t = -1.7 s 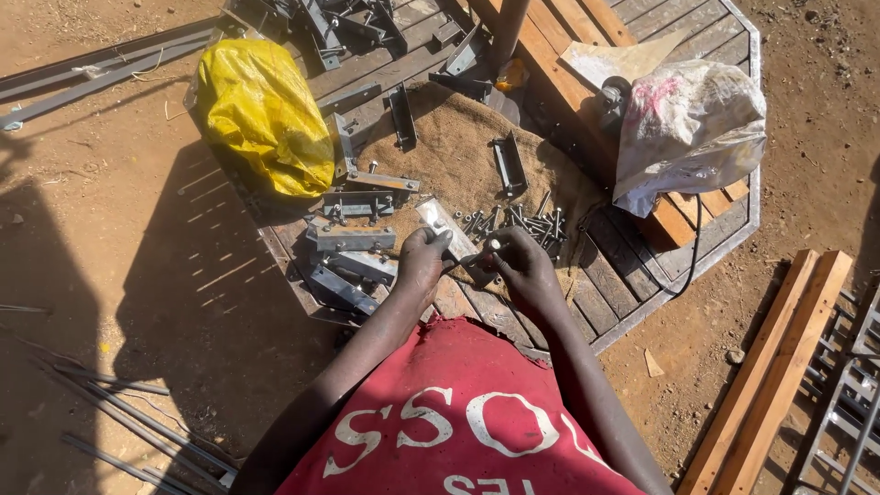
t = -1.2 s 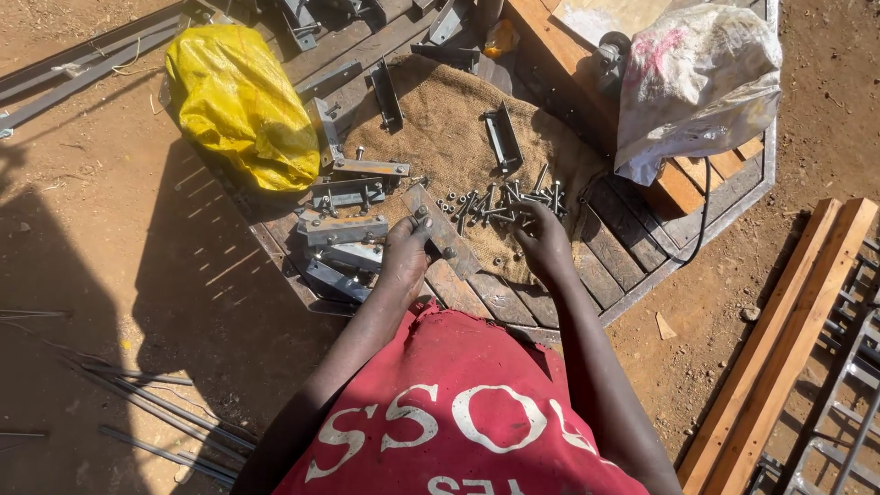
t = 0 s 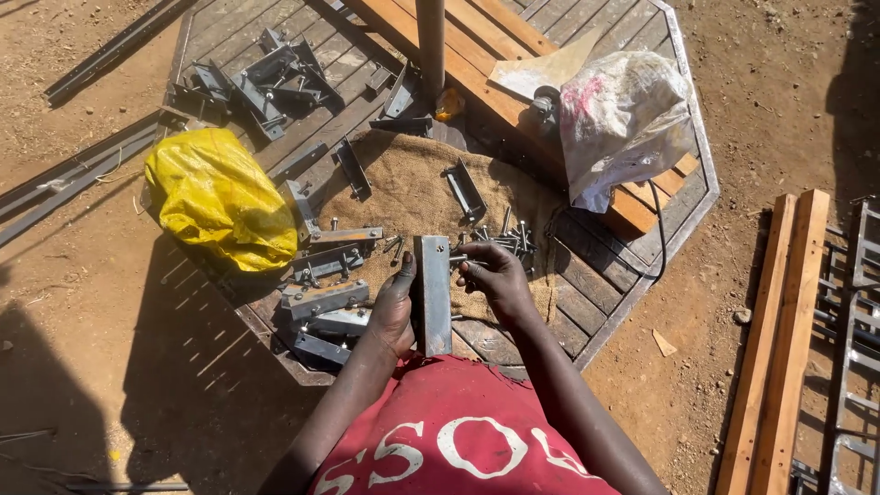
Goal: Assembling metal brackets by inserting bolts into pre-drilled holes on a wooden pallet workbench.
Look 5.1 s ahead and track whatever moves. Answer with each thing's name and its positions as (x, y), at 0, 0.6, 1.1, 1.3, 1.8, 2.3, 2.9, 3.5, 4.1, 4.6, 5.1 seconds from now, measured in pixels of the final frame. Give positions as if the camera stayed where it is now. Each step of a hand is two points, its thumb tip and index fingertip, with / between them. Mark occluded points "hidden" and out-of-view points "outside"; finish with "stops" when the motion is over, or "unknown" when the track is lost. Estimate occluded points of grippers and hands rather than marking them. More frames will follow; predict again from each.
gray metal angle bracket: (435, 294) (417, 305) (423, 312) (427, 317) (416, 307) (415, 306) (373, 285) (330, 326) (367, 278) (363, 284) (372, 285)
left hand: (417, 256)/(433, 268) (390, 265)/(412, 276) (394, 272)/(412, 283) (404, 274)/(419, 290) (392, 277)/(416, 288) (388, 273)/(416, 288) (341, 270)/(370, 265) (297, 307)/(324, 314) (336, 257)/(369, 258) (331, 264)/(361, 266) (339, 262)/(369, 265)
right hand: (460, 263)/(460, 247) (449, 265)/(450, 248) (457, 264)/(454, 258) (472, 245)/(469, 284) (471, 266)/(463, 229) (461, 264)/(460, 221) (491, 258)/(492, 252) (425, 283)/(426, 278) (412, 288)/(415, 268) (406, 298)/(412, 281) (434, 269)/(416, 258)

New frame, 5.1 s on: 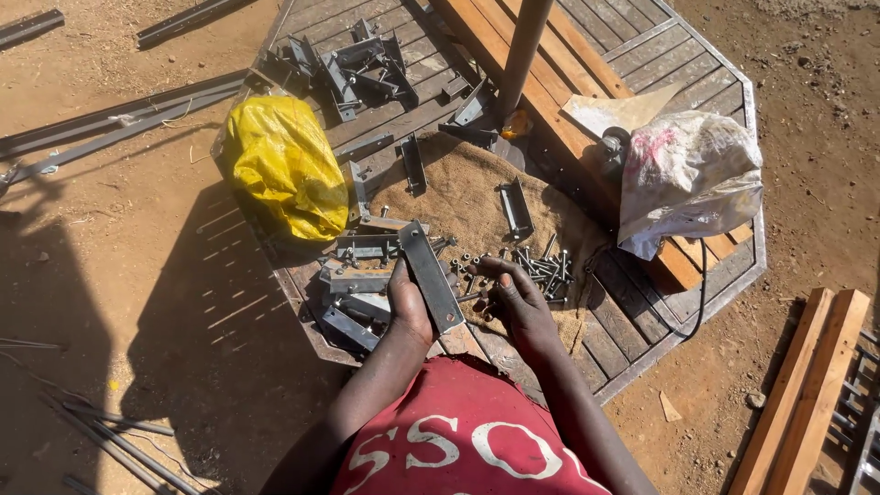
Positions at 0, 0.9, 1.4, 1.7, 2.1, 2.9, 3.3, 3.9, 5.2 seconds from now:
gray metal angle bracket: (430, 278) (412, 279) (432, 272) (429, 276) (432, 276) (440, 282) (432, 277) (428, 264) (412, 256)
left hand: (405, 249)/(433, 258) (395, 252)/(408, 273) (412, 246)/(428, 265) (410, 245)/(429, 262) (413, 246)/(431, 263) (420, 254)/(440, 263) (411, 249)/(433, 256) (404, 238)/(420, 242) (394, 227)/(390, 241)
right hand: (502, 276)/(483, 262) (465, 299)/(460, 273) (466, 281)/(472, 282) (475, 292)/(470, 284) (474, 304)/(476, 296) (481, 300)/(488, 340) (464, 305)/(465, 312) (481, 257)/(484, 257) (469, 257)/(473, 257)

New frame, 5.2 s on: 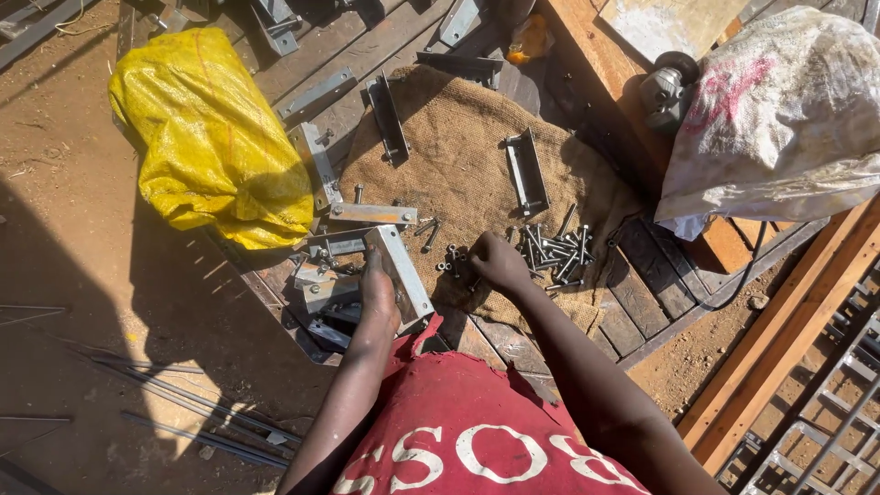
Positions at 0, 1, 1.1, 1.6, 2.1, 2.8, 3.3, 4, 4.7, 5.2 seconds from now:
gray metal angle bracket: (400, 275) (407, 282) (416, 289) (456, 349) (456, 355) (431, 415) (434, 397) (441, 457) (451, 419) (459, 412)
steel bolt: hidden (452, 231) (467, 238) (469, 323) (450, 310) (418, 371) (429, 385) (447, 406) (459, 385) (466, 384)
steel bolt: hidden hidden hidden hidden hidden (467, 454) (465, 467) (463, 486) (460, 460) (466, 453)
left hand: (373, 248)/(372, 251) (376, 249)/(379, 247) (389, 253)/(400, 250) (436, 310)/(452, 302) (426, 331)/(452, 326) (391, 403)/(420, 360) (424, 371)/(413, 345) (437, 408)/(475, 414) (436, 364)/(466, 356) (446, 369)/(469, 346)
right hand: (469, 260)/(474, 254) (449, 249)/(448, 245) (451, 255)/(454, 247) (479, 326)/(485, 312) (491, 383)/(497, 352) (450, 478)/(463, 439) (443, 483)/(460, 461) (545, 385)/(517, 361) (482, 418)/(478, 396) (481, 423)/(493, 411)

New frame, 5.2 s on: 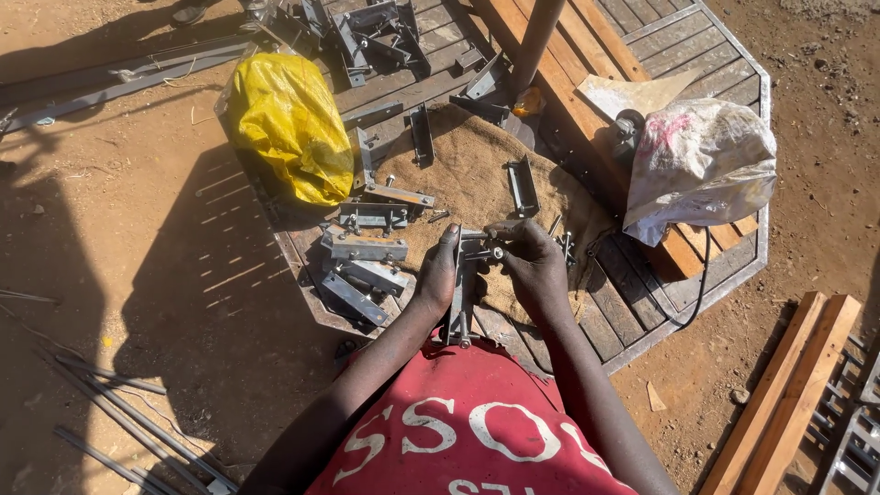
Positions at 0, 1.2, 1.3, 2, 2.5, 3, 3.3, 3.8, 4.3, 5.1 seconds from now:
gray metal angle bracket: (462, 286) (468, 290) (468, 291) (465, 290) (463, 290) (461, 287) (462, 289) (463, 291) (439, 277) (451, 235)
steel bolt: (474, 235) (486, 242) (489, 245) (479, 241) (479, 244) (471, 242) (473, 243) (471, 245) (441, 237) hidden
steel bolt: (463, 327) (461, 336) (462, 337) (463, 341) (464, 344) (463, 341) (462, 343) (463, 346) (449, 303) hidden
left hand: (460, 223)/(475, 239) (476, 230)/(492, 251) (474, 232)/(493, 256) (482, 222)/(486, 235) (463, 232)/(476, 235) (471, 234)/(489, 242) (455, 236)/(488, 244) (469, 239)/(488, 245) (425, 224)/(437, 235) (463, 225)/(458, 239)
right hand: (486, 245)/(496, 237) (502, 235)/(501, 252) (518, 227)/(505, 258) (516, 247)/(523, 207) (488, 260)/(492, 227) (520, 244)/(524, 209) (509, 247)/(523, 202) (519, 242)/(522, 209) (465, 308)/(467, 296) (459, 220)/(462, 223)

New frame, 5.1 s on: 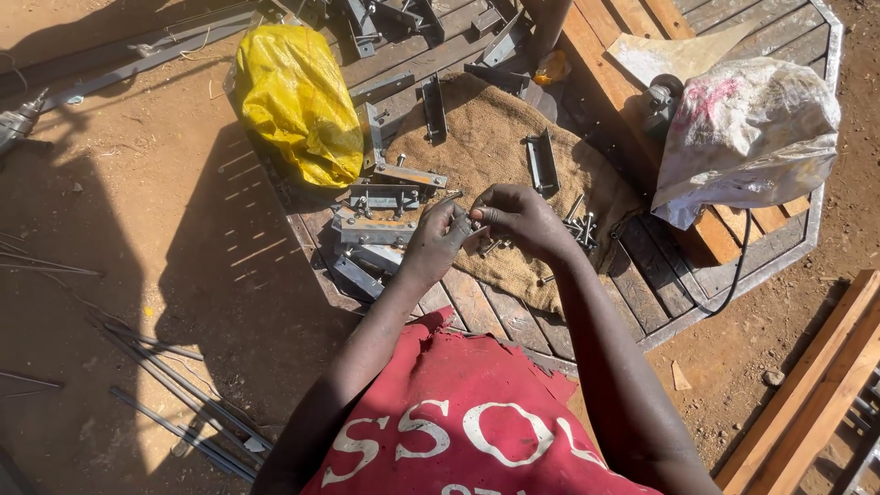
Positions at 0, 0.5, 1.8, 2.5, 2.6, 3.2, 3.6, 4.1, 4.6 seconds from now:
gray metal angle bracket: (457, 228) (398, 255) (482, 254) (485, 259) (490, 260) (491, 266) (493, 267) (493, 268) (494, 275)
left hand: (469, 218)/(465, 232) (413, 239)/(411, 258) (486, 232)/(479, 247) (495, 243)/(485, 258) (498, 248)/(487, 263) (487, 233)/(490, 244) (489, 240)/(495, 248) (497, 244)/(504, 249) (495, 247)/(502, 255)
right hand: (465, 214)/(468, 216) (473, 241)/(471, 230) (496, 244)/(495, 227) (509, 239)/(506, 246) (517, 227)/(507, 253) (526, 247)/(526, 209) (536, 240)/(531, 222) (515, 255)/(511, 240) (519, 252)/(519, 212)

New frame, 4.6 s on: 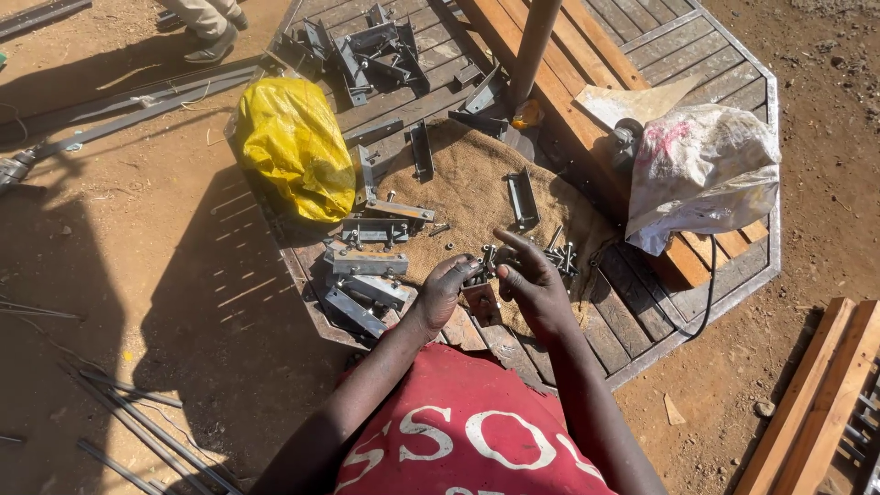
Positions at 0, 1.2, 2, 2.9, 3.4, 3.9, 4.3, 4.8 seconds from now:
gray metal angle bracket: (478, 293) (473, 298) (469, 295) (356, 235) (355, 224) stops
left hand: (477, 262)/(484, 269) (470, 267)/(472, 273) (462, 262)/(466, 267) (385, 253)/(377, 254) (414, 245)/(404, 244) (455, 276)/(443, 252) (460, 266)/(454, 258) (486, 245)/(483, 239)
right hand: (499, 265)/(498, 230) (498, 265)/(492, 281) (509, 263)/(505, 238) (475, 264)/(471, 262) (495, 246)/(496, 249) (486, 263)/(487, 263) (490, 254)/(493, 262) (482, 236)/(481, 248)

